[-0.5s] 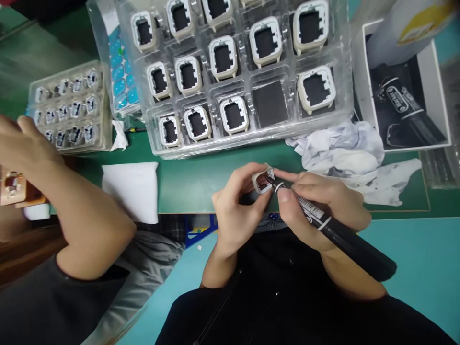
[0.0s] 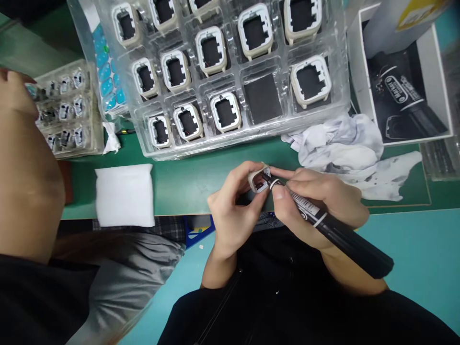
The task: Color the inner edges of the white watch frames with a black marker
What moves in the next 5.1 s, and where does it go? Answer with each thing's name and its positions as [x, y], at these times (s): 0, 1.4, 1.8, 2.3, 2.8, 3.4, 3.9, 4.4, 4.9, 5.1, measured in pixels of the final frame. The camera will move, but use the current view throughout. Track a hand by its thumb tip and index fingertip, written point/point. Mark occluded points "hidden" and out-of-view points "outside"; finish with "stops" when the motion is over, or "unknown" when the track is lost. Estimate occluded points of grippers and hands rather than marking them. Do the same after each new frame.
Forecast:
black marker: [328, 225] [327, 224] [327, 223] [332, 224] [324, 223] [321, 222] [345, 221] [348, 231] [338, 229] [341, 230]
white watch frame: [259, 179] [260, 180] [259, 181] [256, 181] [256, 182] [256, 182] [254, 181] [264, 100] stops
white watch frame: [310, 81] [310, 81] [310, 81] [310, 81] [310, 81] [310, 81] [310, 81] [310, 81] [310, 81] [322, 72]
left hand: [267, 184]/[261, 168] [267, 185]/[262, 169] [266, 186]/[261, 170] [281, 194]/[259, 168] [274, 193]/[260, 170] [271, 192]/[258, 170] [280, 202]/[255, 166] [287, 105]/[269, 61] [310, 100]/[303, 82] [319, 89]/[320, 57]
right hand: [269, 189]/[275, 208] [271, 186]/[275, 197] [271, 187]/[275, 196] [271, 189]/[280, 202] [268, 189]/[275, 200] [268, 191]/[274, 202] [293, 186]/[311, 191] [304, 189]/[320, 198] [297, 189]/[307, 200] [298, 189]/[309, 199]

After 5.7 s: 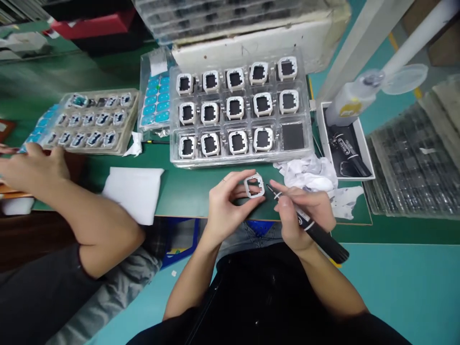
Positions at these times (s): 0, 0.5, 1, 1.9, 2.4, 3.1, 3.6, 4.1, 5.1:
black marker: [309, 224] [297, 217] [296, 216] [290, 223] [294, 218] [299, 220] [304, 222] [293, 220] [292, 221]
white watch frame: [254, 186] [256, 188] [256, 189] [258, 189] [256, 191] [257, 192] [246, 194] [293, 134] [289, 134]
white watch frame: [187, 113] [187, 113] [187, 113] [187, 113] [187, 113] [187, 113] [187, 113] [187, 113] [173, 99]
left hand: [265, 198]/[256, 174] [258, 192]/[262, 179] [260, 193]/[263, 179] [259, 194]/[263, 181] [260, 195]/[262, 182] [270, 204]/[260, 180] [260, 202]/[249, 180] [300, 138]/[300, 119] [196, 111]/[168, 103]
right hand: [280, 197]/[288, 204] [265, 192]/[273, 200] [265, 192]/[273, 200] [263, 195]/[266, 201] [264, 193]/[268, 201] [269, 196]/[276, 202] [276, 192]/[286, 199] [269, 193]/[277, 205] [268, 195]/[276, 207]

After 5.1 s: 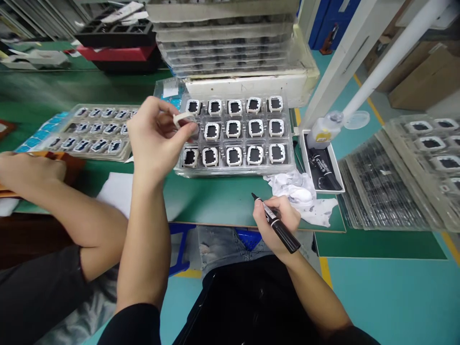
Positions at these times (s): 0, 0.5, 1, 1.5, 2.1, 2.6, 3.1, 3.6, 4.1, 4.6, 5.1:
black marker: [277, 224] [287, 224] [281, 218] [282, 217] [282, 220] [282, 219] [283, 219] [280, 218] [278, 219] [280, 225] [290, 229]
white watch frame: [185, 119] [243, 192] [249, 197] [250, 197] [250, 198] [251, 199] [249, 198] [247, 196] [248, 197] [245, 197] [222, 173]
left hand: [202, 129]/[180, 121] [252, 202]/[241, 181] [255, 205]/[252, 190] [253, 205]/[255, 190] [251, 205]/[253, 191] [252, 205]/[253, 191] [254, 206]/[252, 191] [255, 208]/[249, 190] [253, 208]/[251, 191] [254, 210]/[248, 190] [231, 185]/[220, 158]
right hand: [258, 201]/[264, 212] [265, 201]/[272, 205] [258, 200]/[264, 205] [258, 199]/[265, 204] [258, 201]/[263, 205] [258, 199]/[264, 205] [257, 200]/[264, 207] [256, 201]/[262, 206] [255, 199]/[259, 206] [258, 205]/[261, 208] [266, 206]/[273, 209]

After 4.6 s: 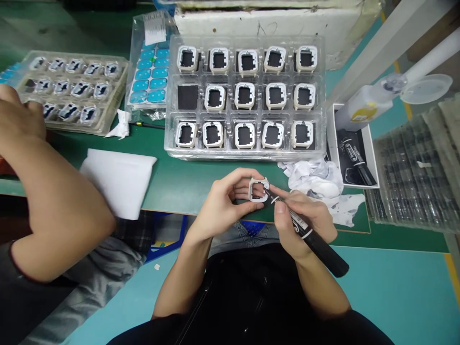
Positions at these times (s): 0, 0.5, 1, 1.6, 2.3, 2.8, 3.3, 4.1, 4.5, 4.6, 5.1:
black marker: [307, 233] [318, 236] [311, 233] [312, 233] [313, 231] stops
white watch frame: [258, 190] [232, 160] [188, 93] [188, 95] stops
white watch frame: [215, 98] [215, 98] [215, 98] [219, 97] [241, 173] [266, 186] [268, 190] stops
left hand: [267, 205]/[262, 180] [243, 177]/[229, 138] [198, 97]/[194, 70] [221, 102]/[214, 93] [259, 172]/[244, 156] [267, 198]/[271, 175] [266, 200]/[275, 181] [266, 201]/[273, 183] stops
right hand: [277, 203]/[282, 209] [286, 204]/[296, 209] [282, 202]/[291, 209] [281, 202]/[290, 207] unknown

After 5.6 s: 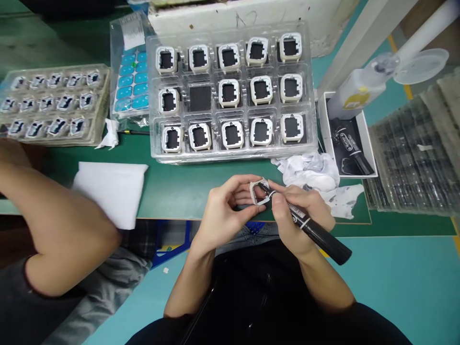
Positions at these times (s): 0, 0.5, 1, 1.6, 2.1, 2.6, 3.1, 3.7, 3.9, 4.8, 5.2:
black marker: [306, 224] [306, 226] [308, 235] [314, 227] [310, 229] [304, 226] [316, 234] [301, 221] stops
white watch frame: [259, 192] [259, 191] [259, 189] [188, 84] [197, 92] [198, 95] stops
white watch frame: [229, 93] [229, 93] [229, 93] [229, 93] [229, 93] [230, 88] [248, 183] [256, 185] stops
left hand: [267, 208]/[262, 182] [265, 206]/[262, 181] [266, 202]/[265, 176] [208, 113]/[192, 75] [209, 100]/[208, 68] [231, 105]/[233, 81] [261, 195]/[248, 167] [259, 193]/[260, 175] [258, 193]/[261, 176] [261, 196]/[261, 178] [262, 196]/[260, 178]
right hand: [272, 195]/[277, 205] [272, 197]/[277, 206] [274, 204]/[279, 212] [280, 199]/[288, 204] [276, 199]/[287, 204] [276, 196]/[285, 203] [284, 201]/[293, 205] [268, 193]/[275, 201] stops

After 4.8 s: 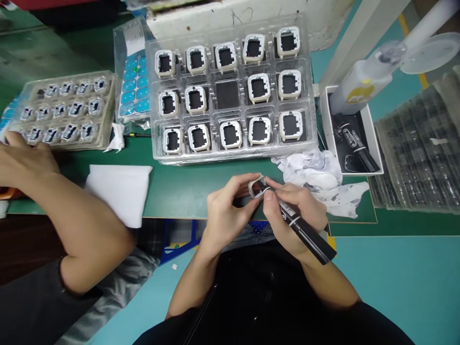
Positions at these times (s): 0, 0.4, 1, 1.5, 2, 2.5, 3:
black marker: [298, 222] [298, 219] [302, 220] [306, 225] [318, 228] [310, 227] [306, 224]
white watch frame: [257, 187] [256, 187] [254, 189] [254, 189] [253, 188] [226, 86] hidden
left hand: [261, 195]/[260, 177] [262, 195]/[260, 178] [267, 200]/[258, 179] [273, 205]/[257, 177] [267, 203]/[256, 179] [237, 104]/[228, 72] [262, 100]/[257, 84]
right hand: [266, 193]/[270, 200] [266, 192]/[271, 200] [267, 193]/[272, 202] [271, 198]/[276, 206] [285, 199]/[296, 204] [280, 198]/[288, 204] [278, 196]/[284, 204]

